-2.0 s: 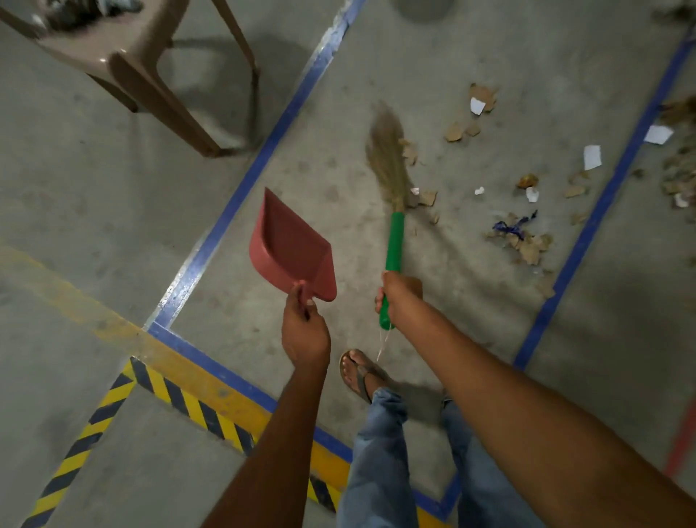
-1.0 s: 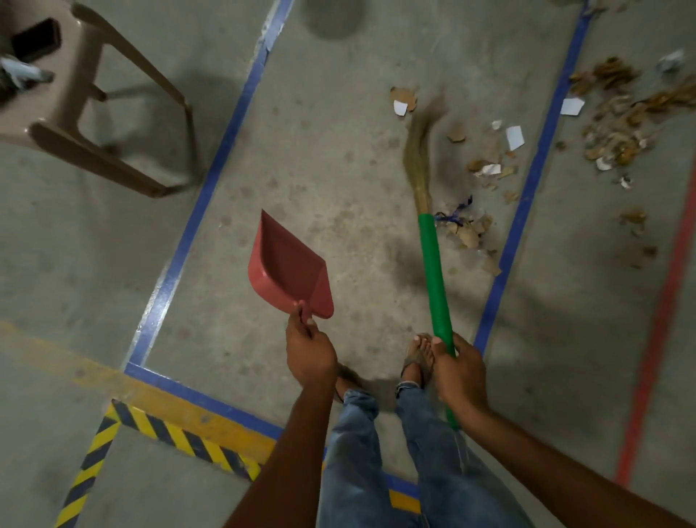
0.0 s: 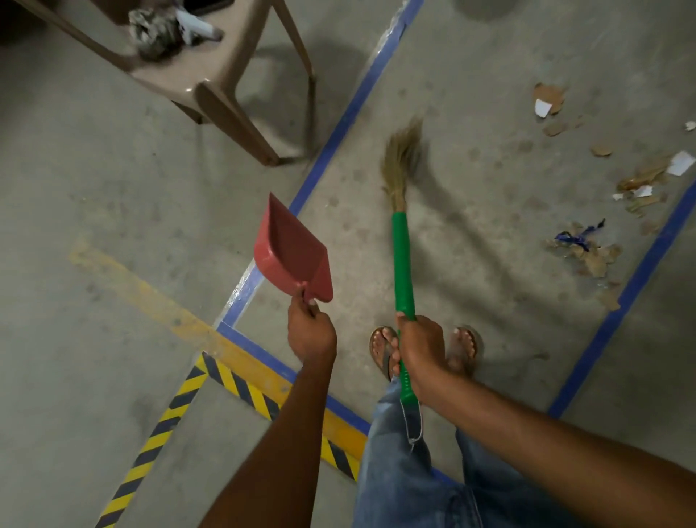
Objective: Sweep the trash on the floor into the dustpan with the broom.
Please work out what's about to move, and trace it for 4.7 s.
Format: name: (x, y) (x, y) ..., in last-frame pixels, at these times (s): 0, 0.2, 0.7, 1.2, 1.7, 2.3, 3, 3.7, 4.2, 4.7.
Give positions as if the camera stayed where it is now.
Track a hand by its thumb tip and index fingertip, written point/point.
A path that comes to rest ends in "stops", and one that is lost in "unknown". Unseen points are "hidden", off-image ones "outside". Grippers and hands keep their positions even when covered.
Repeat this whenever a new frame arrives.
red plastic dustpan: (294, 253) (277, 209) (233, 105) (242, 135) (325, 219) (339, 225) (335, 220) (330, 171) (381, 183) (590, 224)
grass broom with green handle: (401, 248) (405, 192) (420, 91) (402, 115) (395, 182) (384, 197) (387, 197) (403, 189) (516, 222) (626, 310)
left hand: (305, 300)/(301, 284) (287, 266)/(282, 247) (248, 162)/(243, 150) (257, 179)/(254, 175) (309, 238)/(312, 234) (316, 252)/(319, 247) (313, 249)/(316, 244) (330, 217)/(334, 199) (373, 228)/(380, 210) (564, 259)/(567, 247)
right hand: (399, 308)/(390, 324) (387, 243)/(379, 256) (397, 147)/(389, 161) (393, 174)/(383, 186) (384, 247)/(384, 258) (370, 255)/(375, 268) (377, 261)/(379, 268) (404, 260)/(402, 271) (519, 283)/(519, 295) (661, 403)/(659, 413)

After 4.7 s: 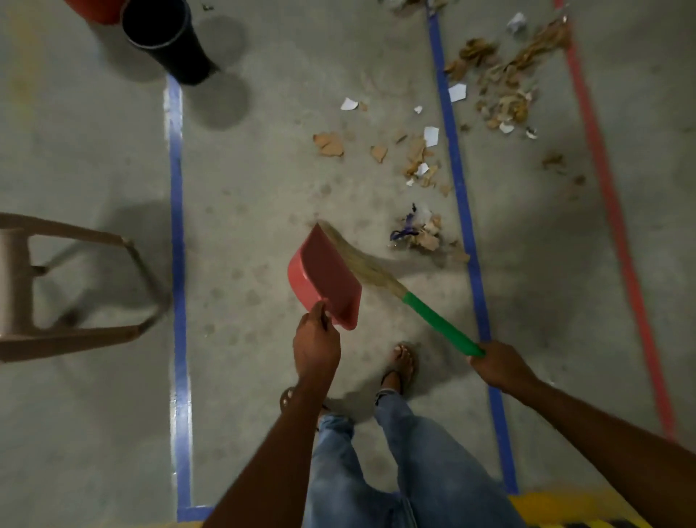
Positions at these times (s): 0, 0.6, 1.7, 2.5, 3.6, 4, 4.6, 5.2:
red plastic dustpan: (325, 279) (373, 190) (384, 186) (335, 137) (317, 96) (301, 61) (335, 33) (435, 61)
grass broom with green handle: (413, 303) (469, 203) (454, 249) (410, 121) (405, 104) (342, 87) (421, 98) (525, 49)
pile of paper and cardboard scraps: (440, 158) (466, 132) (452, 132) (465, 74) (486, 15) outside outside outside
left hand: (323, 317)/(326, 302) (360, 228)/(364, 217) (360, 214)/(367, 208) (317, 173)/(322, 162) (315, 129)/(313, 126) (300, 94)/(299, 90) (330, 66)/(330, 63) (442, 93)/(434, 94)
right hand: (471, 359)/(477, 366) (476, 264)/(469, 275) (396, 285)/(387, 298) (387, 154)/(382, 165) (418, 168)/(418, 175) (370, 135)/(371, 146) (458, 152)/(463, 156) (585, 116)/(580, 120)

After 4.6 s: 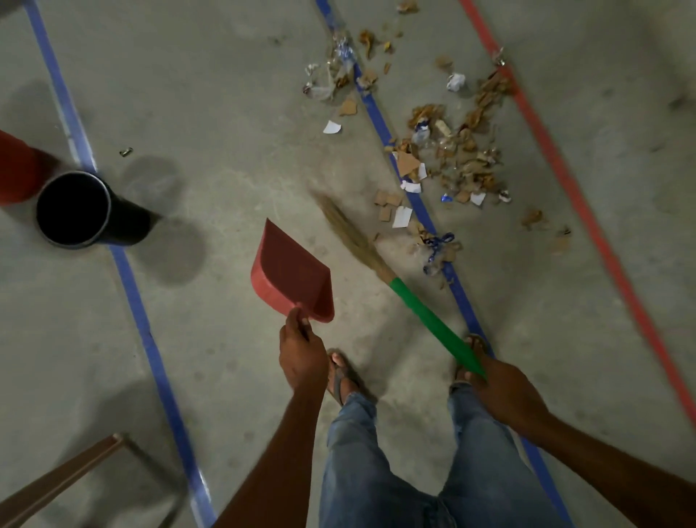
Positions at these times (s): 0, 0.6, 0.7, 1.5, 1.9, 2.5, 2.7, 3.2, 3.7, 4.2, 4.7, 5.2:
red plastic dustpan: (293, 275) (415, 284) (422, 289) (451, 290) (509, 273) (552, 206) (566, 163) (558, 160) (551, 111) (681, 92) outside outside
grass broom with green handle: (405, 293) (505, 228) (510, 258) (553, 244) (651, 301) (612, 233) (634, 190) (639, 261) (630, 170) outside outside outside
pile of paper and cardboard scraps: (440, 152) (525, 152) (528, 153) (531, 164) (575, 155) (569, 120) (583, 94) (587, 60) (603, 38) (428, 117) stops
left hand: (300, 323)/(297, 308) (435, 327)/(424, 316) (443, 337)/(432, 323) (461, 341)/(451, 322) (509, 328)/(502, 305) (552, 252)/(541, 236) (569, 216)/(555, 202) (555, 206)/(548, 191) (551, 156)/(543, 145) (664, 131)/(659, 124) outside outside
right hand: (469, 373)/(473, 365) (595, 304)/(588, 300) (620, 342)/(611, 332) (625, 325)/(619, 326) outside (662, 306)/(658, 304) outside/(695, 284) (691, 339)/(690, 337) outside outside outside outside

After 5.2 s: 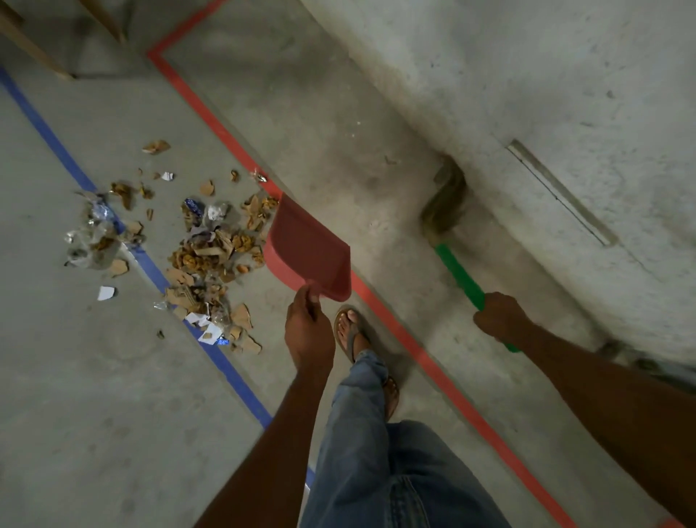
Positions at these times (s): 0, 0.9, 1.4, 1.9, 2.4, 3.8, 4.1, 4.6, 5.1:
red plastic dustpan: (308, 251) (250, 193) (264, 153) (226, 119) (181, 104) (138, 175) (165, 236) (161, 327) (122, 361)
grass broom with green handle: (448, 257) (352, 168) (352, 115) (363, 45) (295, 30) (183, 74) (283, 141) (160, 209) (150, 224)
pile of paper and cardboard scraps: (204, 259) (204, 259) (204, 259) (204, 259) (204, 259) (204, 259) (204, 259) (163, 252) (116, 257)
left hand: (309, 301)/(307, 285) (273, 232)/(265, 220) (286, 185)/(279, 183) (248, 146)/(248, 148) (203, 130)/(201, 130) (169, 181)/(175, 192) (193, 246)/(200, 254) (187, 334)/(196, 337) (161, 371)/(164, 370)
right hand: (481, 319)/(486, 315) (431, 203)/(421, 199) (403, 145)/(402, 147) (405, 85)/(408, 85) (357, 66)/(353, 60) (272, 96)/(260, 94) (332, 178)/(336, 181) (214, 224)/(220, 220) (270, 211)/(237, 205)

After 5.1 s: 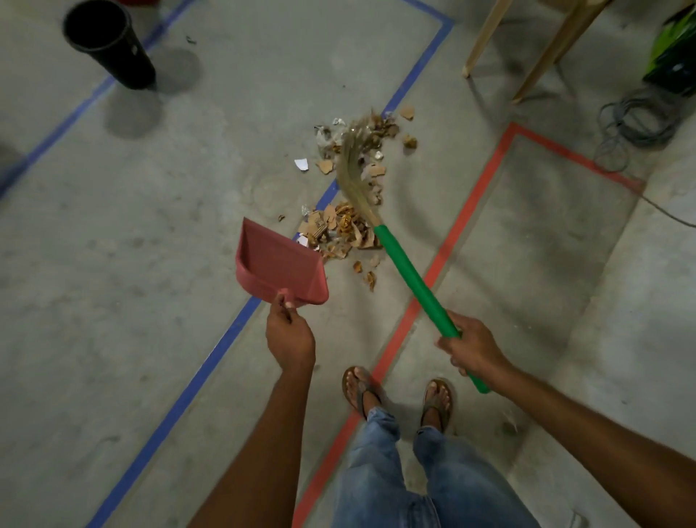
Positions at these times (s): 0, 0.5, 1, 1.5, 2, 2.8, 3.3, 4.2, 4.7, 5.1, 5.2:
red plastic dustpan: (281, 265) (233, 335) (261, 355) (315, 323) (350, 325) (347, 272) (293, 215) (277, 230) (323, 250) (338, 247) (331, 239)
grass broom with green handle: (394, 249) (338, 315) (360, 302) (428, 263) (468, 338) (417, 278) (380, 179) (412, 239) (465, 281) (407, 262) (397, 237)
pile of paper and cardboard scraps: (346, 196) (340, 209) (354, 193) (373, 179) (374, 170) (374, 170) (348, 135) (360, 139) stops
left hand: (283, 301)/(280, 294) (240, 366)/(240, 360) (275, 386)/(271, 376) (328, 353)/(322, 350) (361, 354)/(355, 344) (355, 299)/(351, 294) (299, 240)/(296, 242) (283, 260)/(276, 254) (329, 279)/(325, 275) (341, 272)/(335, 271) (332, 266)/(326, 263)
right hand: (440, 346)/(433, 313) (382, 354)/(383, 352) (448, 374)/(433, 356) (483, 322)/(475, 309) (547, 382)/(535, 370) (497, 330)/(484, 311) (416, 232)/(413, 230) (467, 291)/(459, 278) (499, 361)/(498, 358) (417, 304)/(419, 307) (408, 281)/(410, 284)

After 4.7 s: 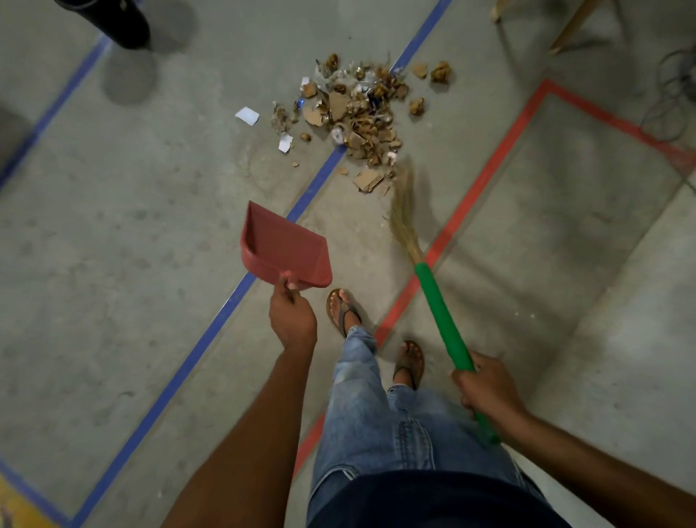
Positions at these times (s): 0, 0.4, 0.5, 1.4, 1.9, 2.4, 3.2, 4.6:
red plastic dustpan: (285, 248) (304, 244) (297, 234) (312, 111) (342, 66) (327, 69) (234, 97) (231, 119)
grass broom with green handle: (431, 290) (380, 259) (371, 232) (493, 127) (487, 69) (429, 58) (316, 98) (355, 80)
pile of paper and cardboard scraps: (353, 112) (353, 112) (354, 113) (355, 93) (355, 93) (342, 88) (318, 85) (281, 55)
left hand: (288, 280)/(288, 273) (303, 272)/(301, 268) (294, 264)/(292, 259) (315, 143)/(310, 142) (348, 99)/(339, 98) (337, 104)/(329, 102) (242, 132)/(238, 129) (249, 148)/(245, 148)
right hand: (454, 379)/(453, 376) (385, 305)/(391, 307) (378, 281)/(382, 283) (569, 234)/(577, 207) (537, 106)/(542, 101) (489, 134)/(483, 121) (332, 139)/(339, 143) (411, 106)/(410, 104)

